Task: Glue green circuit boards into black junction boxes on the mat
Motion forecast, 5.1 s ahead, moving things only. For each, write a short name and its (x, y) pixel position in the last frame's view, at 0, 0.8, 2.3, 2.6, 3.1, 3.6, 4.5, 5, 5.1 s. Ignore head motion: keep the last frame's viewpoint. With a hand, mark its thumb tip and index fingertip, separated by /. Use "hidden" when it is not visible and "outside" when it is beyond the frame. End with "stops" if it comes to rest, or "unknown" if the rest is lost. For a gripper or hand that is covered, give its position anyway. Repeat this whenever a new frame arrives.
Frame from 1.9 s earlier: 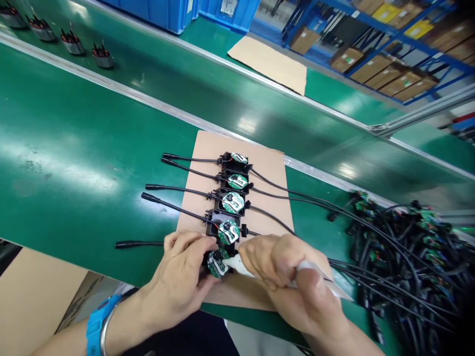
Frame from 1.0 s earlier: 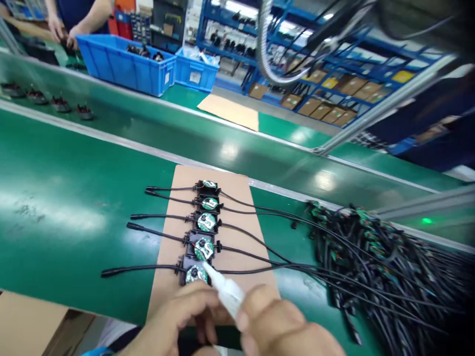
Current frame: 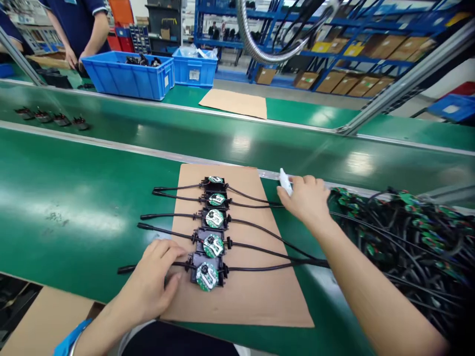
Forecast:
left hand: (174, 270)/(186, 258) (188, 269)/(190, 275) (183, 267)/(192, 266) (180, 266)/(190, 264) (198, 285)/(207, 285) (193, 291)/(220, 276) (184, 236)/(189, 238) (186, 243)/(196, 248) (187, 242)/(197, 247)
right hand: (279, 193)/(284, 190) (240, 299)/(236, 312) (219, 289)/(206, 273) (218, 289)/(207, 272) (232, 289)/(230, 296) (240, 286)/(228, 291) (244, 245)/(236, 242) (245, 261)/(239, 271) (242, 259)/(235, 265)

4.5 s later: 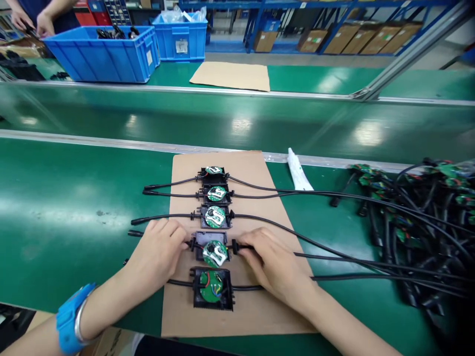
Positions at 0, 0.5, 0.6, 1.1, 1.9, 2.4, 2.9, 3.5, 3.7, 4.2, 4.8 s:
junction box with cabled circuit board: (213, 250) (214, 248) (214, 248) (212, 245) (215, 246) (218, 246) (218, 245) (219, 246) (220, 261) (216, 266) (216, 266)
left hand: (180, 242)/(186, 244) (182, 251)/(195, 254) (184, 249)/(196, 253) (190, 244)/(197, 246) (200, 257)/(211, 253) (203, 264)/(212, 264) (209, 269)/(223, 255) (212, 272)/(229, 250) (209, 269)/(228, 255) (188, 219)/(192, 223) (195, 215)/(195, 222)
right hand: (250, 247)/(241, 243) (252, 266)/(247, 278) (248, 263)/(241, 270) (230, 261)/(214, 246) (238, 262)/(225, 249) (244, 253)/(244, 265) (247, 254)/(237, 260) (243, 244)/(238, 259) (247, 249)/(242, 262) (258, 230)/(250, 236) (238, 217)/(236, 222)

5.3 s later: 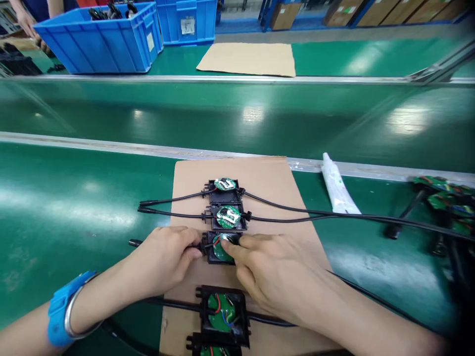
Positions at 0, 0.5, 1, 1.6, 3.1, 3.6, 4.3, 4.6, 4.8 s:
junction box with cabled circuit board: (223, 247) (223, 255) (224, 256) (228, 255) (233, 277) hidden hidden hidden hidden
junction box with cabled circuit board: (227, 217) (227, 217) (227, 217) (227, 217) (227, 217) (230, 226) (225, 219) (225, 218) (226, 229)
left hand: (196, 247)/(199, 252) (191, 265)/(198, 262) (196, 278)/(214, 250) (217, 274)/(227, 269) (216, 279)/(243, 261) (197, 219)/(199, 225) (202, 215)/(204, 218) (203, 219)/(204, 222) (206, 220)/(205, 230)
right hand: (242, 259)/(226, 250) (242, 269)/(225, 259) (243, 269)/(231, 265) (261, 267)/(255, 275) (264, 264)/(258, 272) (277, 241)/(259, 240) (241, 231)/(236, 233) (240, 230)/(228, 224) (241, 240)/(227, 232)

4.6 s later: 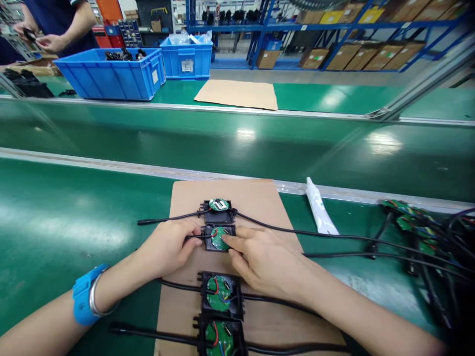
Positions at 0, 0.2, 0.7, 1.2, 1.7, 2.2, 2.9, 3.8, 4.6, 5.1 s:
junction box with cabled circuit board: (219, 238) (220, 249) (217, 252) (220, 250) (223, 254) (224, 253) (223, 255) (219, 265) stops
left hand: (198, 238)/(200, 242) (201, 240)/(200, 250) (194, 253)/(190, 260) (198, 268)/(214, 257) (212, 278)/(224, 267) (209, 276)/(229, 263) (211, 275)/(232, 260) (194, 213)/(194, 212) (204, 209)/(200, 208) (200, 210)/(203, 209)
right hand: (233, 250)/(222, 244) (234, 261)/(221, 252) (234, 264)/(221, 255) (236, 266)/(225, 261) (255, 271)/(252, 273) (245, 250)/(249, 265) (245, 254)/(241, 261) (248, 216)/(242, 213) (228, 219)/(220, 217) (228, 218)/(223, 221)

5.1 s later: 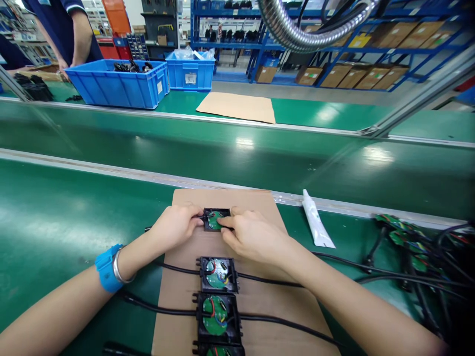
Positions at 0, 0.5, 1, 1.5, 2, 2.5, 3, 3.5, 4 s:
junction box with cabled circuit board: (220, 351) (220, 351) (220, 351) (220, 351) (220, 351) (220, 351) (220, 351) (220, 351) outside
junction box with cabled circuit board: (217, 316) (217, 316) (217, 316) (217, 316) (217, 316) (217, 316) (217, 316) (217, 316) (227, 353)
junction box with cabled circuit board: (216, 220) (216, 236) (216, 238) (217, 241) (220, 239) (223, 241) (222, 239) (215, 237) (215, 237)
left hand: (200, 218)/(202, 217) (192, 240)/(196, 242) (192, 236)/(197, 235) (195, 247)/(211, 234) (212, 249)/(215, 253) (210, 254)/(227, 246) (205, 253)/(228, 245) (173, 313)/(194, 286) outside/(179, 339)
right hand: (227, 227)/(222, 230) (229, 247)/(222, 248) (231, 250)/(225, 251) (239, 260)/(222, 242) (239, 245)/(239, 255) (240, 243)/(239, 254) (241, 242)/(238, 246) (270, 314)/(258, 291) outside

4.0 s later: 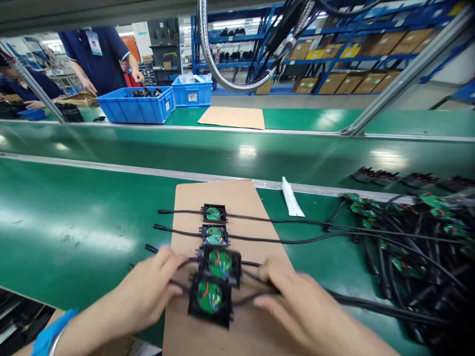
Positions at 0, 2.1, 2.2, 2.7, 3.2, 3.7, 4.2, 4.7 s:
junction box with cabled circuit board: (210, 298) (141, 156) stops
empty black junction box: hidden hidden hidden hidden outside (61, 287) (223, 204) (223, 216)
empty black junction box: hidden hidden hidden hidden hidden (7, 290) (207, 192) (199, 187)
empty black junction box: hidden hidden hidden (52, 333) (28, 326) (122, 242) (232, 253) (238, 283)
empty black junction box: hidden hidden hidden hidden hidden (112, 260) (252, 283) (233, 249)
left hand: (172, 277)/(190, 255) outside outside outside outside (16, 295)/(34, 292) (212, 198)/(208, 191) (204, 199)/(204, 193)
right hand: (259, 286)/(254, 279) outside/(20, 355) outside/(14, 355) (34, 345)/(37, 331) (0, 354)/(10, 337) (110, 271)/(113, 271) (244, 290)/(240, 290) (232, 252)/(242, 247)

